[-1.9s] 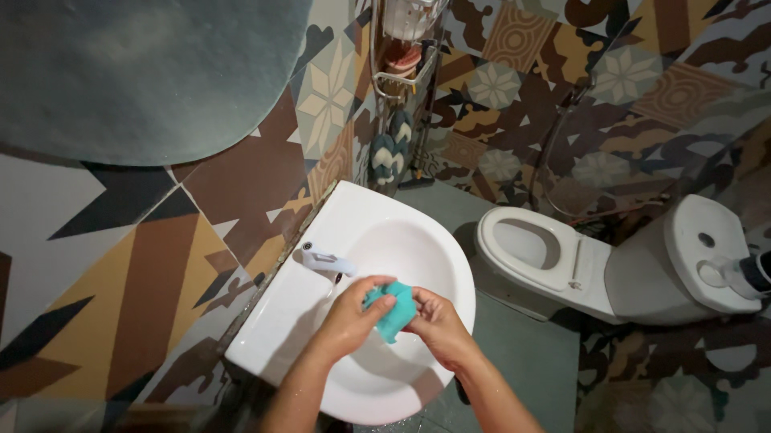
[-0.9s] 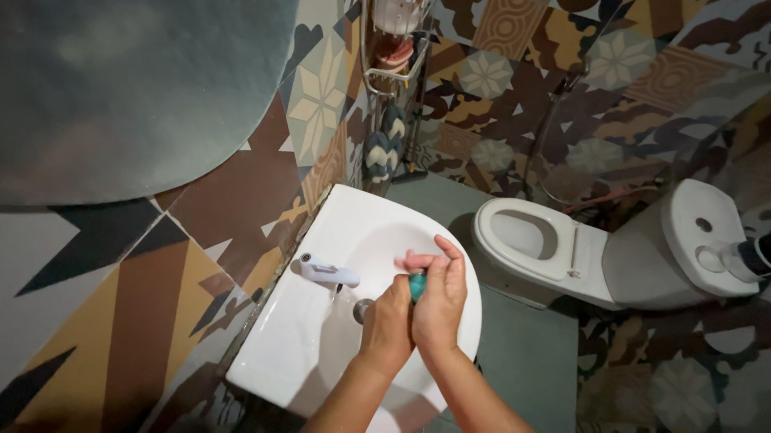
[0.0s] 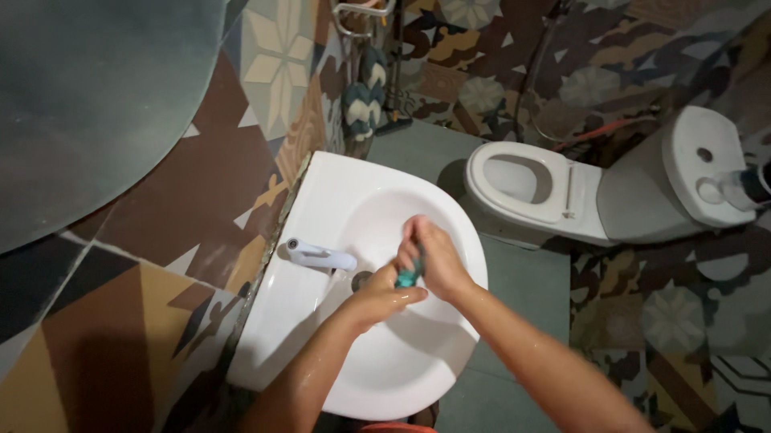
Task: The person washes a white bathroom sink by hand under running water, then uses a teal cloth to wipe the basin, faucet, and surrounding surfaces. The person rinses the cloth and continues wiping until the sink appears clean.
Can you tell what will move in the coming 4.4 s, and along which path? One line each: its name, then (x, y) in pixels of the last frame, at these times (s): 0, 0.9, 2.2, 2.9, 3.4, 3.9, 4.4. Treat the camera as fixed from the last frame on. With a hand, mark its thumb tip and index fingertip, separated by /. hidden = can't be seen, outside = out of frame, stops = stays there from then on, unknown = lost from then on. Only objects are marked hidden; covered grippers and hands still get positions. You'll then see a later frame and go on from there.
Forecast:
teal cloth: (408, 277) (467, 289) (457, 315) (438, 306) (422, 275) (391, 334) (300, 344)
left hand: (420, 291)/(417, 279) (385, 283)/(383, 282) (369, 289)/(372, 282) (428, 292)/(427, 297) (444, 287)/(427, 290) (398, 301)/(401, 308) (300, 350)/(274, 323)
right hand: (419, 221)/(409, 242) (467, 288)/(462, 280) (452, 321)/(452, 311) (447, 315)/(448, 308) (453, 311)/(456, 309) (402, 317)/(389, 303) (364, 319)/(360, 295)

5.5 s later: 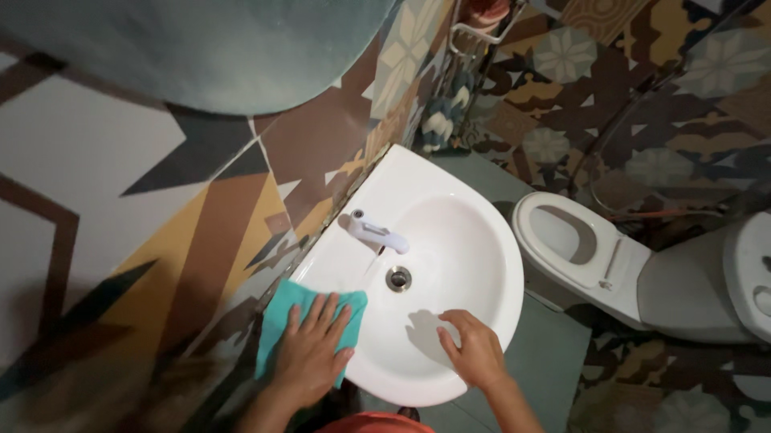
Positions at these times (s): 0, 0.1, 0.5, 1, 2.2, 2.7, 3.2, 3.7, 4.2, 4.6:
teal cloth: (308, 325) (313, 307) (298, 322) (304, 321) (376, 200) (390, 178) (393, 184) (441, 194) (498, 252) (474, 328)
left hand: (353, 343)/(348, 296) (354, 334)/(348, 286) (343, 336)/(336, 289) (351, 336)/(339, 286) (409, 222)/(400, 186) (411, 209)/(419, 174) (408, 224)/(425, 185) (484, 210)/(458, 203) (530, 300)/(513, 289) (493, 350)/(506, 329)
right hand: (440, 328)/(441, 318) (439, 328)/(442, 318) (437, 327)/(438, 318) (438, 328)/(440, 319) (441, 333)/(440, 324) (444, 338)/(444, 328) (446, 339)/(446, 330) (481, 355)/(480, 344) (558, 387)/(557, 378) (527, 351)/(527, 341)

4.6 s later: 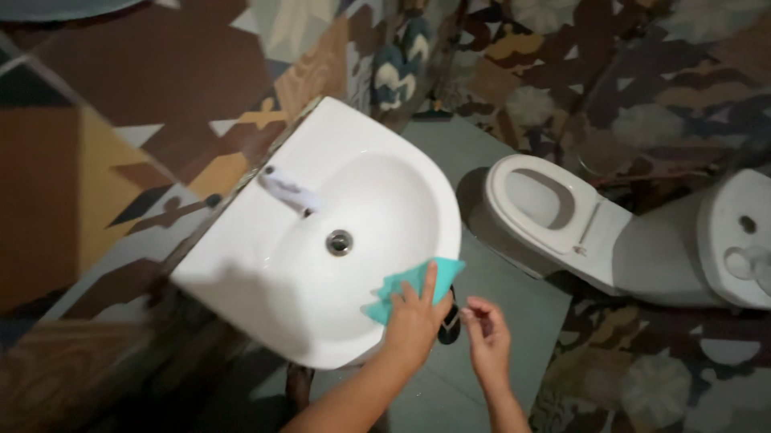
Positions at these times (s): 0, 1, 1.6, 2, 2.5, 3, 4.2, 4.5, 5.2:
teal cloth: (412, 290) (254, 313) (234, 258) (244, 291) (372, 268) (363, 238) (264, 313) (334, 351) (237, 284)
left hand: (431, 312)/(444, 290) (276, 347)/(284, 306) (270, 289)/(266, 240) (273, 334)/(282, 309) (410, 289)/(405, 264) (380, 271)/(370, 239) (233, 317)/(268, 300) (283, 318)/(319, 297) (230, 290)/(264, 267)
right hand: (468, 313)/(470, 304) (362, 320)/(370, 311) (350, 317)/(358, 314) (356, 317)/(360, 313) (442, 308)/(444, 295) (438, 287)/(435, 275) (339, 318)/(348, 310) (340, 315)/(349, 310) (346, 315)/(356, 315)

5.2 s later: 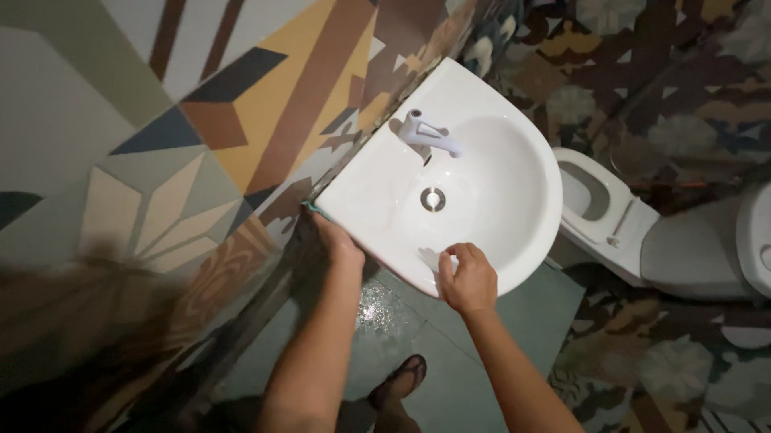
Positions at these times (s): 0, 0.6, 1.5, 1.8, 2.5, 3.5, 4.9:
teal cloth: (318, 209) (336, 225) (350, 240) (404, 290) (385, 271) (409, 295) (373, 249)
left hand: (316, 213)/(341, 199) (329, 220)/(349, 201) (329, 217)/(356, 206) (367, 258)/(392, 251) (350, 232)/(376, 221) (369, 238)/(392, 230) (353, 224)/(372, 211)

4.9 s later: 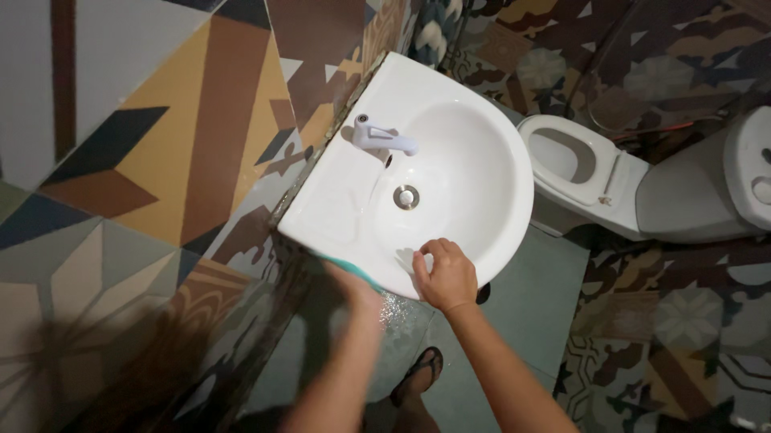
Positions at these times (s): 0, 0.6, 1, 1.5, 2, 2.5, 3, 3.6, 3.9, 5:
teal cloth: (353, 271) (392, 297) (393, 290) (394, 278) (395, 264) (544, 152) (467, 104) (495, 121) (459, 93) (449, 97)
left hand: (325, 252)/(345, 232) (349, 265)/(371, 246) (292, 231)/(315, 209) (297, 230)/(320, 210) (351, 240)/(396, 241) (517, 109)/(505, 90) (472, 80)/(466, 63) (470, 66)/(471, 52) (469, 67)/(472, 52) (481, 62)/(467, 51)
right hand: (419, 253)/(424, 256) (419, 251)/(425, 254) (421, 250)/(426, 254) (423, 252)/(428, 255) (416, 237)/(416, 231) (572, 147)/(542, 138) (469, 97)/(456, 110) (490, 107)/(485, 111) (460, 88)/(453, 106) (439, 88)/(435, 97)

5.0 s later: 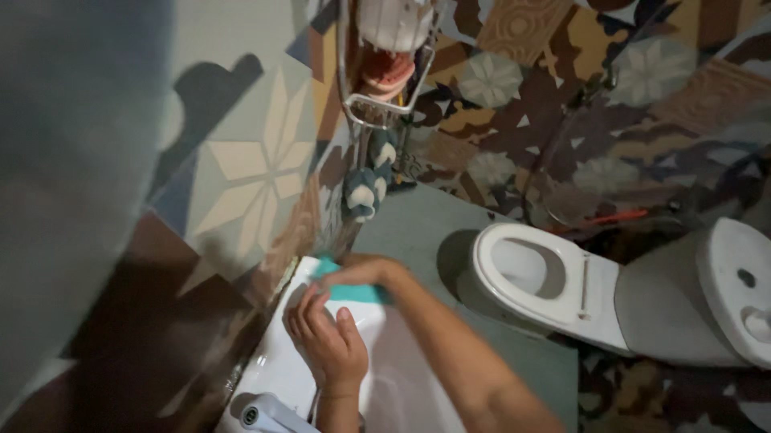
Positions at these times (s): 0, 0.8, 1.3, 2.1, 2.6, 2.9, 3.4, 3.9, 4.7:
teal cloth: (349, 284) (457, 406) outside (444, 311) outside outside outside outside outside
left hand: (344, 306)/(325, 292) (405, 389)/(397, 364) (405, 424)/(404, 405) outside/(412, 422) outside outside outside outside outside
right hand: (330, 286)/(337, 279) (448, 392)/(451, 383) (456, 423)/(484, 384) (440, 320)/(452, 286) outside outside outside outside outside

